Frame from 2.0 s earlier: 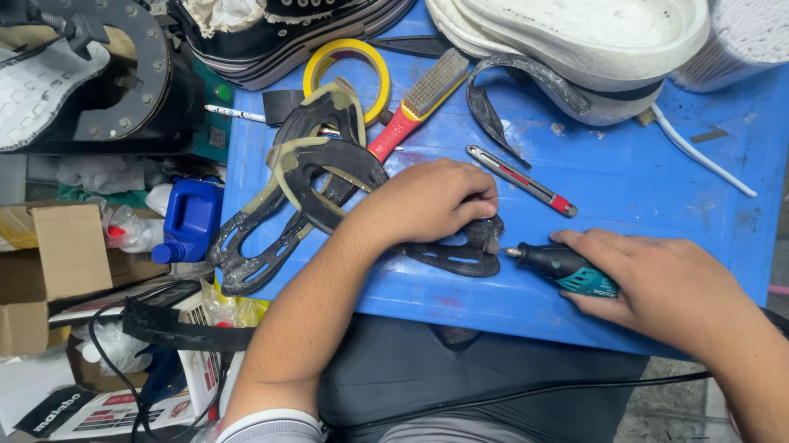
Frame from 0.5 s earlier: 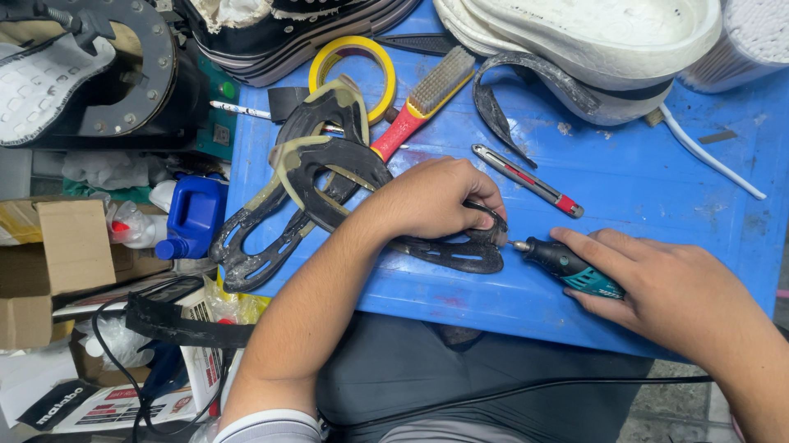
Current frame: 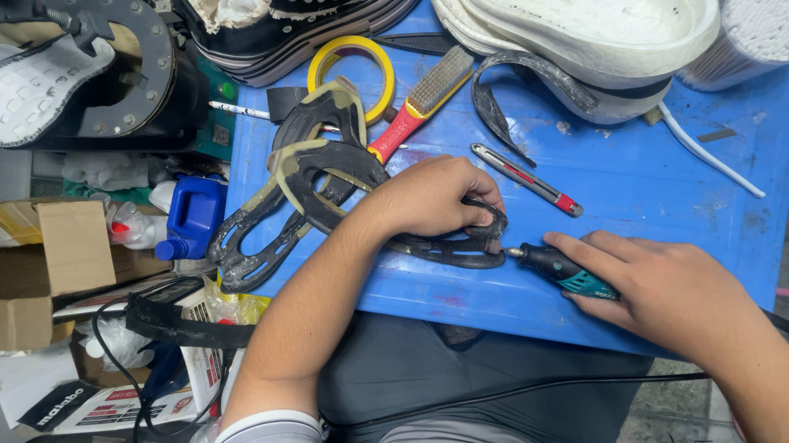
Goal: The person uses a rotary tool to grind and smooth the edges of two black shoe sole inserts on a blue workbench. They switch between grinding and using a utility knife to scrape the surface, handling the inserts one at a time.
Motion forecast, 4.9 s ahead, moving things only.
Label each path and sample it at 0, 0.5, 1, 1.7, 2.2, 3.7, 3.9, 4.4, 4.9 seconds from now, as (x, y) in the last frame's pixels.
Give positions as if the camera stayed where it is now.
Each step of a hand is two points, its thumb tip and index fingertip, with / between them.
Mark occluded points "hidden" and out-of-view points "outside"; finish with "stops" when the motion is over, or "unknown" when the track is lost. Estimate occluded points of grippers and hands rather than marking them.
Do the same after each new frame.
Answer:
teal and black rotary tool: (589, 277) (607, 275) (604, 277) (603, 279) (593, 277) (584, 281) (585, 279) (583, 281) (588, 287)
left hand: (489, 224)/(499, 213) (491, 234)/(502, 223) (491, 233)/(501, 224) (488, 235)/(494, 229) (484, 242)/(490, 235) (483, 249)/(490, 223) (483, 249)/(488, 221) (482, 249)/(488, 223) (467, 260)/(494, 223)
right hand: (578, 303)/(549, 238) (574, 301)/(559, 227) (573, 305)/(557, 230) (576, 306)/(553, 234) (586, 306)/(545, 239) (576, 309)/(535, 246) (575, 306)/(541, 242) (577, 311)/(536, 246) (582, 316)/(530, 254)

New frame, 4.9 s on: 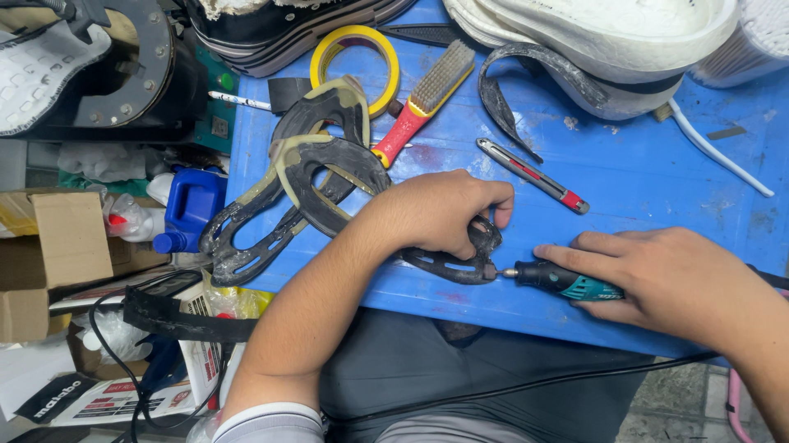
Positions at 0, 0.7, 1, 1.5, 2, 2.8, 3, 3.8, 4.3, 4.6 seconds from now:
teal and black rotary tool: (592, 284) (591, 279) (591, 285) (594, 285) (592, 294) (617, 302) (614, 299) (617, 298) (623, 299) (614, 296)
black and tan sole insert: (365, 196) (364, 195) (363, 196) (365, 195) (365, 197) (429, 212) (421, 210) (370, 222) (422, 180) (446, 186)
left hand: (470, 257)/(498, 219) (471, 255)/(497, 225) (476, 259)/(495, 225) (471, 255)/(495, 223) (475, 253)/(499, 219) (495, 136)/(527, 122) (478, 140)/(513, 110) (457, 196)/(455, 188) (474, 235)/(483, 237) (428, 185)/(449, 166)
right hand: (585, 314)/(534, 250) (585, 309)/(541, 246) (582, 313)/(538, 251) (587, 314)/(545, 251) (586, 322)/(541, 256) (581, 333)/(554, 263) (576, 328)/(555, 259) (579, 328)/(553, 259) (591, 335)/(561, 263) (585, 327)/(556, 256)

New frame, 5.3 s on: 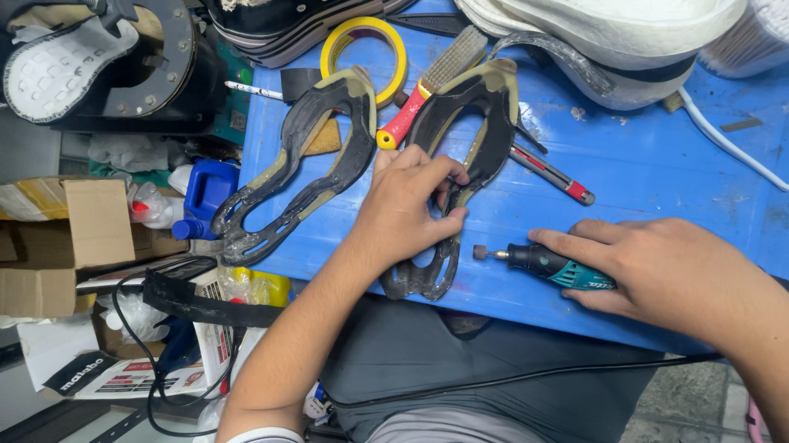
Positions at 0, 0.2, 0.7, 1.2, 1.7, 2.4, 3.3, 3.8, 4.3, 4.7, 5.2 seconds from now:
teal and black rotary tool: (584, 272) (567, 271) (559, 268) (555, 276) (557, 270) (555, 279) (562, 275) (546, 256) (547, 257) (545, 270) (554, 261)
black and tan sole insert: (461, 175) (460, 181) (454, 183) (456, 182) (456, 182) (457, 182) (433, 130) (443, 118) stops
left hand: (462, 217)/(461, 184) (466, 217)/(465, 187) (469, 216)/(468, 190) (469, 214)/(468, 191) (468, 212)/(469, 189) (468, 210)/(470, 189) (457, 162)/(459, 149) (461, 153)/(460, 140) stops
right hand: (569, 300)/(528, 232) (559, 299)/(521, 234) (559, 294)/(521, 233) (550, 302)/(509, 241) (552, 296)/(517, 231) (554, 305)/(512, 244) (550, 299)/(526, 233) (534, 279)/(512, 214) (539, 283)/(514, 218) (537, 294)/(506, 230) (537, 283)/(514, 219)

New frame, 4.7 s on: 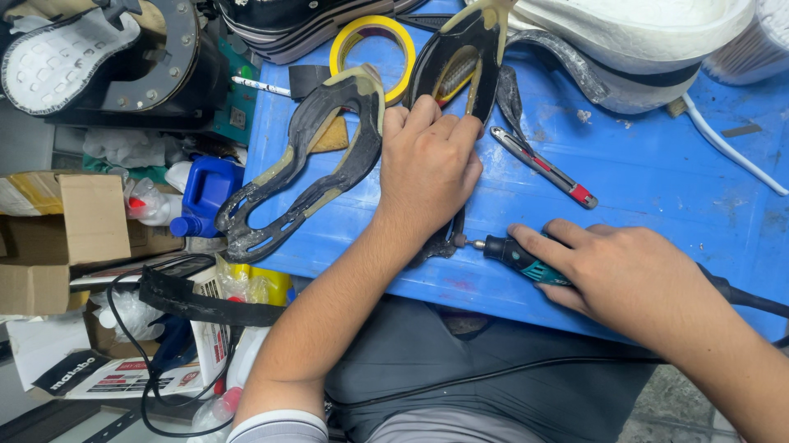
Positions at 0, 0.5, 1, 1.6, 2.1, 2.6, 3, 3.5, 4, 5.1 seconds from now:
teal and black rotary tool: (552, 269) (562, 260) (558, 265) (551, 280) (581, 287) (631, 283) (537, 222) (541, 216) (548, 217) (551, 219)
black and tan sole insert: (454, 114) (452, 115) (445, 115) (444, 118) (442, 117) (440, 132) (447, 135) stops
left hand: (473, 152)/(471, 138) (471, 151)/(470, 139) (466, 149)/(468, 140) (465, 147)/(464, 138) (469, 144)/(464, 135) (457, 160)/(455, 154) (549, 323)/(505, 230) (535, 307)/(501, 237) (541, 330)/(506, 232) (540, 309)/(515, 229)
right hand: (544, 293)/(513, 229) (544, 283)/(521, 218) (546, 288)/(520, 225) (544, 303)/(512, 244) (559, 312)/(534, 242) (600, 314)/(588, 237) (532, 206)/(520, 162) (552, 207)/(521, 159) (558, 206)/(529, 157) (571, 201)/(538, 154)

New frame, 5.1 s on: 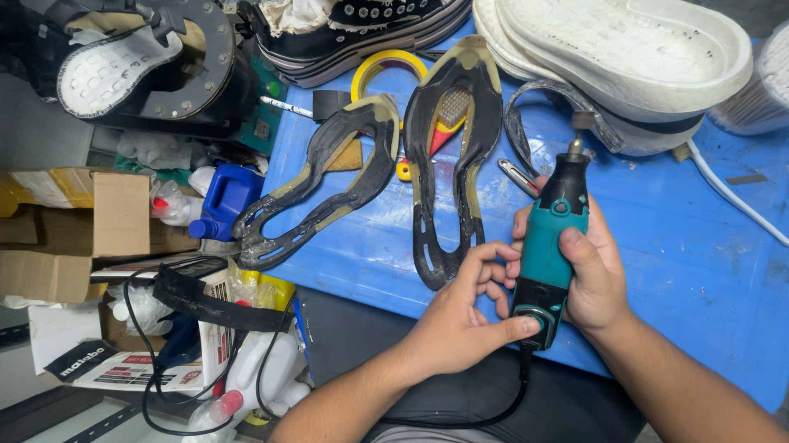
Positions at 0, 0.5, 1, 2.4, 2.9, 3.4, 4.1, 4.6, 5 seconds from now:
teal and black rotary tool: (551, 246) (550, 245) (565, 248) (690, 280) (719, 304) stops
black and tan sole insert: (449, 164) (449, 164) (449, 164) (516, 211) (519, 228) (497, 261) (479, 274) stops
silver and red utility knife: (520, 178) (520, 178) (520, 178) (520, 178) (520, 178) (555, 193) (606, 213) (507, 193) (495, 210)
left hand: (537, 333)/(517, 253) (535, 335)/(516, 253) (536, 348)/(528, 252) (476, 171)/(498, 140) (483, 167)/(492, 168) (482, 184)/(479, 193) (467, 191)/(461, 181) (455, 140)/(467, 144) (453, 156)/(453, 148)
right hand: (571, 231)/(542, 184) (568, 233)/(541, 186) (589, 241)/(560, 185) (636, 274)/(682, 211) (585, 194)/(568, 171) (580, 196)/(567, 187) (633, 248)/(639, 217) (540, 212)/(535, 195) (521, 222)/(536, 213)

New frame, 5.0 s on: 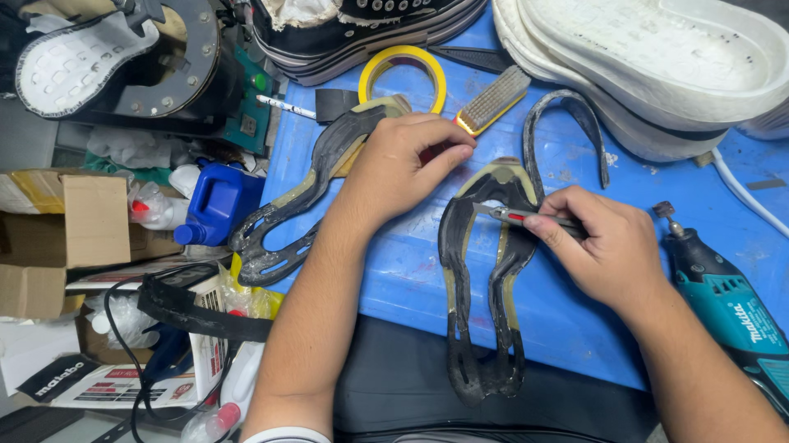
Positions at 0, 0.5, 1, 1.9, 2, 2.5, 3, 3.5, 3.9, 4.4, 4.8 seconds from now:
black and tan sole insert: (485, 278) (487, 276) (483, 274) (483, 272) (482, 272) (482, 274) (483, 273) (483, 272) (479, 270) (484, 263) (485, 260)
silver and red utility knife: (528, 219) (505, 217) (491, 228) (485, 225) (481, 238) (482, 248) (485, 249) (489, 251) (484, 256) (531, 221) (521, 217)
left hand: (467, 152)/(467, 143) (483, 187)/(472, 172) (483, 187)/(473, 173) (486, 189)/(466, 179) (486, 190)/(466, 180) (486, 191)/(467, 179) (486, 189)/(466, 179) (487, 188)/(467, 178) (488, 186)/(465, 176) (475, 177)/(472, 163) (497, 317)/(482, 273)
right hand: (532, 223)/(548, 213) (516, 236)/(507, 209) (507, 244)/(499, 222) (511, 243)/(492, 220) (506, 256)/(488, 233) (508, 266)/(489, 244) (515, 264)/(496, 245) (520, 267)/(497, 248) (516, 270)/(492, 247) (526, 226)/(532, 212) (509, 226)/(515, 208)

